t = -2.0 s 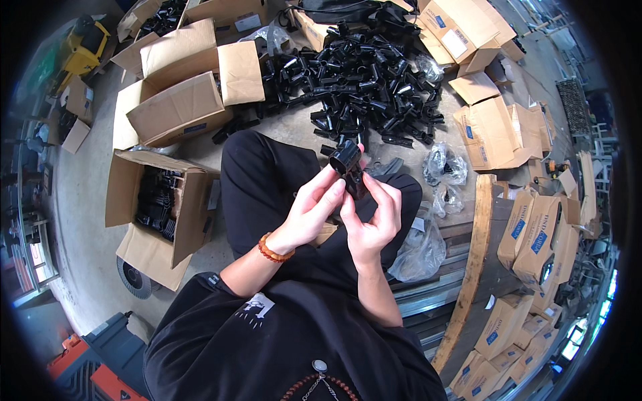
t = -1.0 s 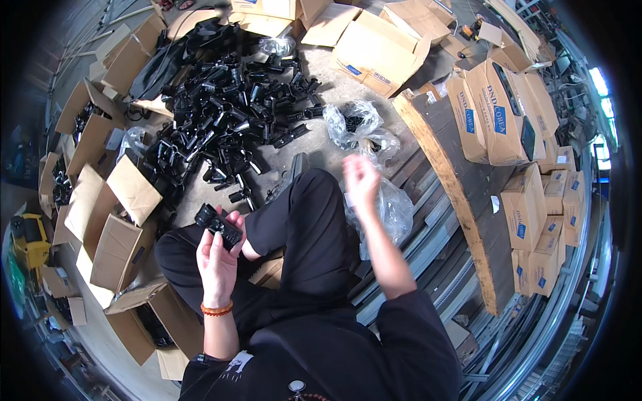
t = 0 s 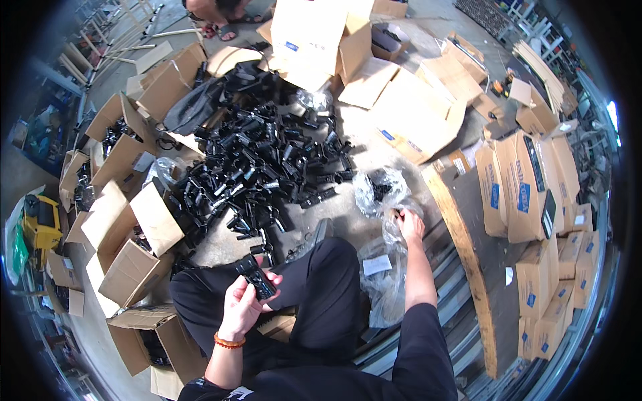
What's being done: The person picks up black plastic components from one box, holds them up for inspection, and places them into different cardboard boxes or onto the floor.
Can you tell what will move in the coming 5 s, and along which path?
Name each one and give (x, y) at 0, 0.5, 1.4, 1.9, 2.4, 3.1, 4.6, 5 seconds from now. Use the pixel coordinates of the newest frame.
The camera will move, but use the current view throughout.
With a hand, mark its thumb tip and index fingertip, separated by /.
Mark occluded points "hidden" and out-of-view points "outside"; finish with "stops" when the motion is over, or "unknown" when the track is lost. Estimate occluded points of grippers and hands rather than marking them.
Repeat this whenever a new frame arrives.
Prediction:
black pipe joint assembly: (256, 278) (260, 271) (235, 278) (223, 306) (232, 305) (231, 311) (235, 313) (240, 313)
small black nut: hidden (405, 209) (341, 256) (237, 317) (242, 314) (237, 320) hidden hidden
left hand: (252, 284)/(258, 258) (258, 280)/(265, 255) (234, 291)/(236, 262) (238, 324)/(226, 298) (240, 319)/(226, 296) (238, 322)/(229, 302) (239, 323)/(216, 301) (242, 324)/(218, 305)
right hand: (399, 218)/(403, 214) (409, 211)/(412, 206) (379, 228)/(379, 220) (241, 320)/(237, 313) (240, 320)/(244, 307) (230, 324)/(241, 313) (237, 322)/(244, 312) (241, 320)/(249, 312)

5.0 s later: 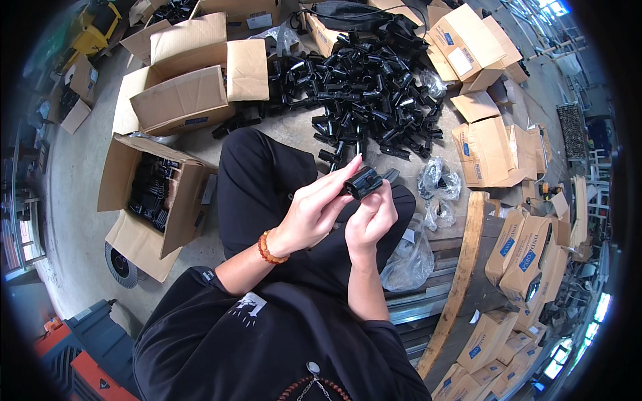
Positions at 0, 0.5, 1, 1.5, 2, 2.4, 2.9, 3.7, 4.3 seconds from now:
black pipe joint assembly: (363, 183) (362, 182) (360, 177) (358, 174) (358, 175) (356, 178) (345, 174) (350, 182) (367, 214)
left hand: (347, 197)/(356, 162) (350, 199)/(358, 170) (351, 194)/(361, 163) (347, 191)/(355, 160) (348, 192)/(354, 161) (340, 191)/(352, 170) (337, 191)/(346, 169) (343, 200)/(353, 185) (342, 221)/(366, 222)
right hand: (371, 188)/(361, 189) (382, 193)/(372, 185) (370, 193)/(373, 194) (365, 190)/(371, 191) (357, 192)/(368, 185) (359, 187)/(367, 191) (352, 186)/(362, 186) (362, 198)/(369, 195) (354, 244)/(381, 221)

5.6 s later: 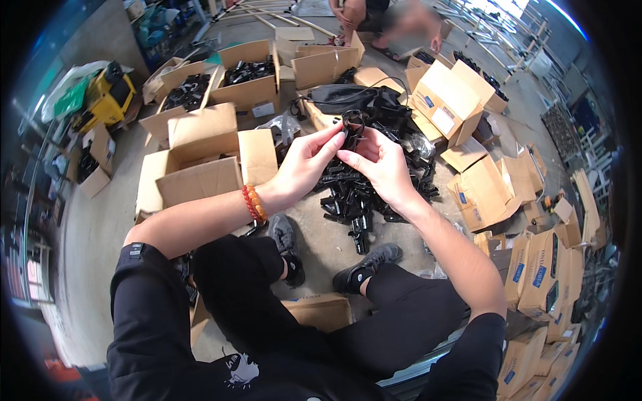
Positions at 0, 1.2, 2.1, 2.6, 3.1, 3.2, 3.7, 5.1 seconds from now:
black pipe joint assembly: (351, 131) (359, 175) (356, 171) (352, 166) (350, 150) (347, 162) (339, 138) (356, 160)
left hand: (340, 139)/(343, 124) (363, 196)/(373, 161) (365, 187)/(373, 156) (361, 175)/(368, 155) (353, 153)/(358, 146) (347, 150)/(351, 145) (330, 139)/(337, 136) (351, 154)/(357, 179)
right hand: (343, 155)/(345, 131) (361, 194)/(361, 176) (356, 190)/(355, 176) (356, 189)/(357, 171) (354, 179)/(366, 157) (343, 180)/(361, 149) (339, 165)/(360, 145) (369, 163)/(373, 157)

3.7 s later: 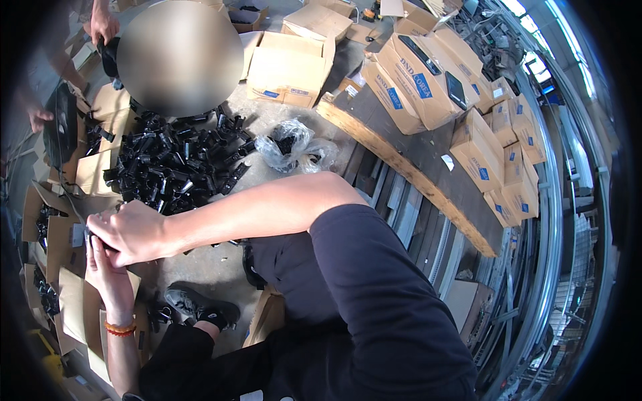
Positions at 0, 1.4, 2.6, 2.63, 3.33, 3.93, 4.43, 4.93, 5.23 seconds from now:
black pipe joint assembly: (95, 237) (112, 250) (122, 243) (123, 244) (123, 248) (126, 252) (125, 256) (126, 240) (136, 226)
left hand: (95, 243)/(100, 225) (104, 253)/(134, 255) (110, 246)/(142, 246) (109, 246)/(141, 245) (111, 252)/(134, 229) (125, 254)/(140, 245) (120, 259)/(138, 245) (125, 249)/(139, 242) (122, 241)/(143, 228)
right hand: (117, 258)/(106, 225) (117, 241)/(113, 233) (127, 235)/(123, 231) (128, 236)/(123, 231) (149, 264)/(93, 225) (146, 253)/(94, 234) (148, 255)/(94, 235) (129, 237)/(116, 229) (138, 226)/(130, 216)

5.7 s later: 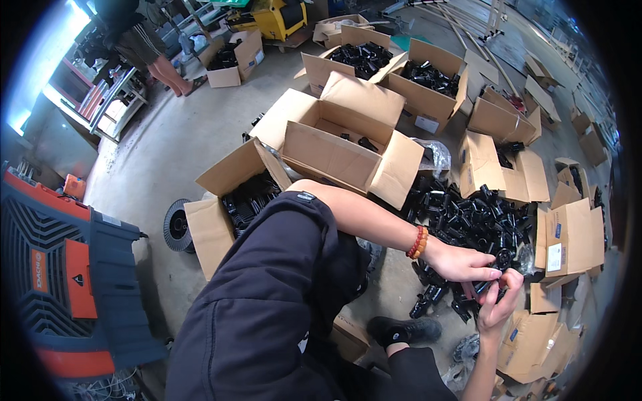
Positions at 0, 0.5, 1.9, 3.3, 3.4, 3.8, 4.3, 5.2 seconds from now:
black pipe joint assembly: (492, 273) (481, 222) hidden hidden hidden hidden hidden hidden
black pipe joint half: hidden hidden (250, 217) (248, 213) (248, 220) (242, 215) (251, 177) (471, 250)
left hand: (497, 272)/(484, 279) (492, 216)/(485, 223) (264, 238)/(263, 229) (252, 212)/(248, 201) (252, 217)/(253, 212) (246, 214)/(248, 212) (247, 160)/(260, 168) (483, 244)/(487, 248)
right hand: (498, 284)/(503, 277) (503, 278)/(496, 284) (261, 206)/(268, 200) (274, 217)/(283, 212) (273, 217)/(282, 213) (271, 217)/(280, 212) (266, 172)/(277, 168) (500, 291)/(503, 283)

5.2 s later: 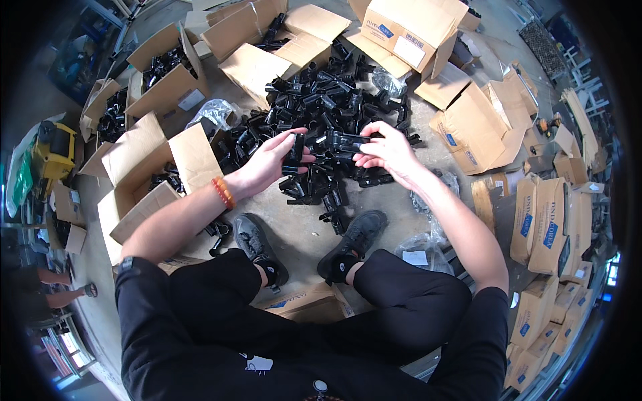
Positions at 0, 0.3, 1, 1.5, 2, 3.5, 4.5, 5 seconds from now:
black pipe joint half: (296, 150) (310, 186) (297, 204) (321, 198) (313, 180) (308, 176) (286, 191) (324, 200)
black pipe joint half: (347, 141) (322, 181) (307, 202) (328, 197) (320, 175) (309, 184) (291, 197) (324, 203)
left hand: (292, 137)/(306, 131) (300, 203)/(322, 176) (298, 244)/(325, 236) (308, 235)/(336, 212) (314, 203)/(317, 171) (300, 200)/(301, 174) (290, 196)/(297, 185) (324, 211)/(328, 206)
right hand: (363, 146)/(360, 135) (323, 181)/(309, 175) (315, 189)/(289, 235) (326, 173)/(310, 179) (310, 174)/(302, 170) (304, 203)/(298, 161) (436, 186)/(436, 186) (436, 192)/(440, 181)

